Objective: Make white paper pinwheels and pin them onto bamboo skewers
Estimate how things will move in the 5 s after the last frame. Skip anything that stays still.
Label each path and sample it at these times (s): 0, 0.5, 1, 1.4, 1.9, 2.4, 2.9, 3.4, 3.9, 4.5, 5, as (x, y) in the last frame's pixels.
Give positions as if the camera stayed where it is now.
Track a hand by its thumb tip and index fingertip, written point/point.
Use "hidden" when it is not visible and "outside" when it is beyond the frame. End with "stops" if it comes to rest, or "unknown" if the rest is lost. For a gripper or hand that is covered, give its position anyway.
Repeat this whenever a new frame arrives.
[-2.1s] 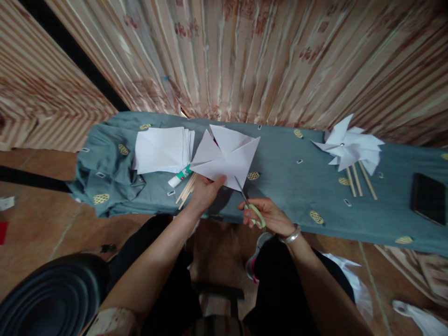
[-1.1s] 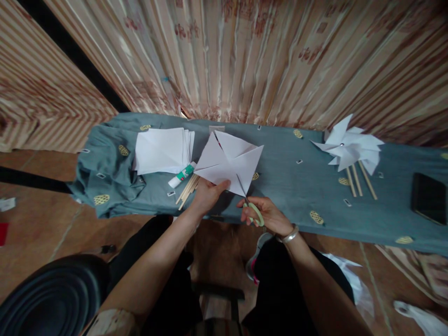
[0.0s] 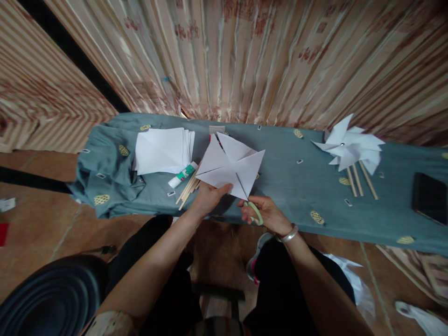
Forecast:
white paper square with diagonal cuts: (231, 163) (231, 164) (231, 165) (235, 167) (233, 168) (234, 168) (233, 168) (237, 175) stops
green-handled scissors: (249, 203) (250, 203) (251, 203) (252, 203) (252, 202) (251, 202) (253, 204) (291, 188) (288, 175) (280, 175) (285, 174)
green and white glue stick: (183, 174) (183, 174) (183, 174) (183, 174) (183, 174) (183, 174) (183, 174) (183, 174) (183, 174) (183, 174) (201, 172)
white glue stick cap: (173, 182) (173, 182) (173, 182) (173, 182) (173, 182) (173, 182) (173, 182) (173, 182) (173, 182) (173, 182) (187, 183)
left hand: (232, 183)/(227, 175) (233, 184)/(227, 174) (234, 185)/(228, 174) (236, 188)/(232, 179) (235, 189)/(232, 178) (235, 189)/(230, 176) (235, 188)/(231, 178) (240, 190)/(236, 179) (236, 189)/(230, 173) (181, 183)/(179, 173) (197, 183)/(196, 176)
right hand: (238, 212)/(240, 210) (238, 213)/(239, 207) (240, 213)/(242, 209) (241, 212)/(246, 211) (240, 212)/(248, 212) (240, 212)/(246, 212) (240, 214)/(243, 209) (290, 193)/(299, 185) (286, 183)/(295, 173) (279, 179)/(282, 172) (266, 177)/(267, 170)

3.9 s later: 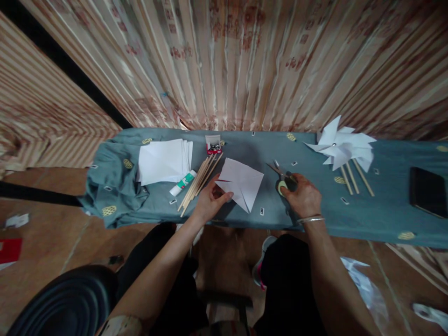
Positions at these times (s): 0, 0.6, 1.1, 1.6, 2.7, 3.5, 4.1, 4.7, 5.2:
green and white glue stick: (183, 183) (183, 183) (199, 180) (263, 182) (245, 171) (241, 174) stops
white glue stick cap: (174, 191) (174, 191) (186, 191) (226, 194) hidden hidden hidden hidden hidden
left hand: (233, 193)/(227, 179) (181, 191)/(179, 182) (196, 190)/(195, 183) (234, 198)/(236, 190) (241, 201)/(246, 198) stops
right hand: (282, 185)/(291, 175) (275, 181)/(278, 175) (260, 181)/(261, 174) (261, 181)/(260, 187) (239, 175)/(244, 178) (235, 180)/(240, 177) stops

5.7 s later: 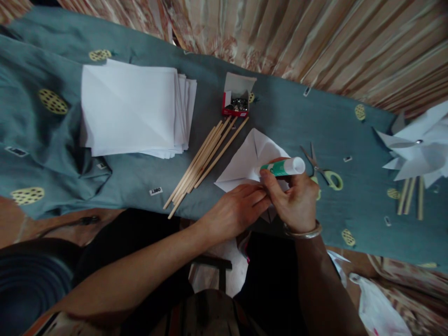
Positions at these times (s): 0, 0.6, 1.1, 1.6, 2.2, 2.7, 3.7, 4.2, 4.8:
green and white glue stick: (281, 168) (281, 172) (283, 174) (289, 170) (308, 163) (302, 180) (284, 198) (269, 204) (168, 165)
white glue stick cap: hidden hidden hidden hidden hidden (251, 185) (256, 203) (246, 212) (149, 178)
left hand: (267, 212)/(272, 204) (266, 212)/(269, 205) (267, 211)/(269, 206) (267, 211)/(272, 203) (266, 209)/(272, 202) (260, 194)/(262, 174) (265, 210)/(270, 188) (253, 218)/(258, 198) (161, 179)/(161, 162)
right hand: (263, 172)/(268, 166) (263, 176)/(268, 170) (265, 178)/(270, 171) (268, 174)/(273, 171) (309, 161)/(289, 162) (306, 179)/(287, 176) (283, 208)/(275, 207) (266, 213)/(260, 218) (305, 219)/(293, 200)

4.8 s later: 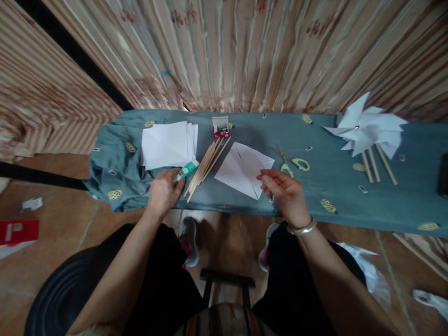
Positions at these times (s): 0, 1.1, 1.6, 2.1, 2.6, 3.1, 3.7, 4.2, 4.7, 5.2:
left hand: (182, 178)/(181, 170) (243, 192)/(246, 187) (241, 184)/(242, 184) (239, 182)/(240, 183) (240, 182)/(244, 180) (239, 181)/(245, 179) (240, 181)/(245, 179) (239, 181)/(245, 180) (240, 181)/(244, 180) (243, 184)/(243, 181)
right hand: (261, 177)/(260, 174) (266, 190)/(252, 183) (263, 187)/(254, 179) (256, 189)/(248, 174) (253, 188)/(245, 172) (255, 187)/(245, 171) (254, 183)/(245, 170) (251, 178)/(241, 169) (259, 170)/(250, 160) (269, 156)/(269, 157)

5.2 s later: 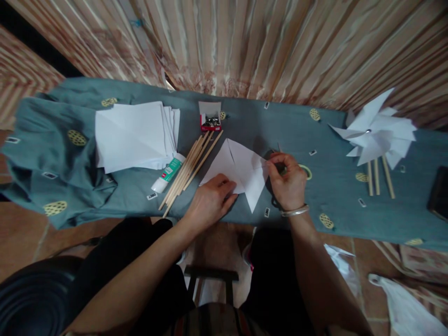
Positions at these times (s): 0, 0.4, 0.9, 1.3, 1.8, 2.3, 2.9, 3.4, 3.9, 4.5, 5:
right hand: (269, 162)/(268, 162) (259, 161)/(256, 146) (238, 151)/(238, 134) (239, 150)/(235, 136) (259, 153)/(253, 151) (257, 156)/(262, 163) (266, 156)/(267, 151) (248, 184)/(236, 178) (247, 184)/(235, 179) (246, 153)/(243, 138) (244, 146)/(240, 147)

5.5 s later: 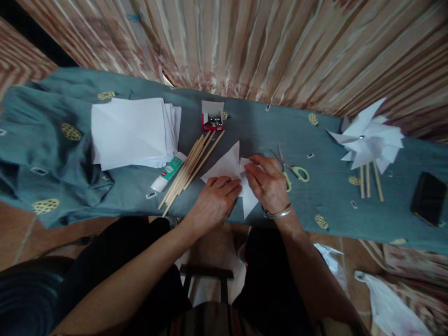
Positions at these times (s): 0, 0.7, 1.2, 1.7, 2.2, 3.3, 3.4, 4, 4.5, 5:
left hand: (235, 198)/(242, 191) (237, 198)/(242, 190) (236, 197)/(242, 190) (236, 197)/(242, 190) (237, 197)/(241, 190) (236, 197)/(245, 178) stops
right hand: (250, 171)/(242, 169) (250, 176)/(241, 174) (250, 177)/(243, 174) (248, 175)/(240, 172) (247, 176)/(241, 174) (255, 175)/(243, 171) (255, 177)/(242, 172) (252, 180)/(240, 177) (281, 170)/(275, 158) (284, 177)/(278, 170)

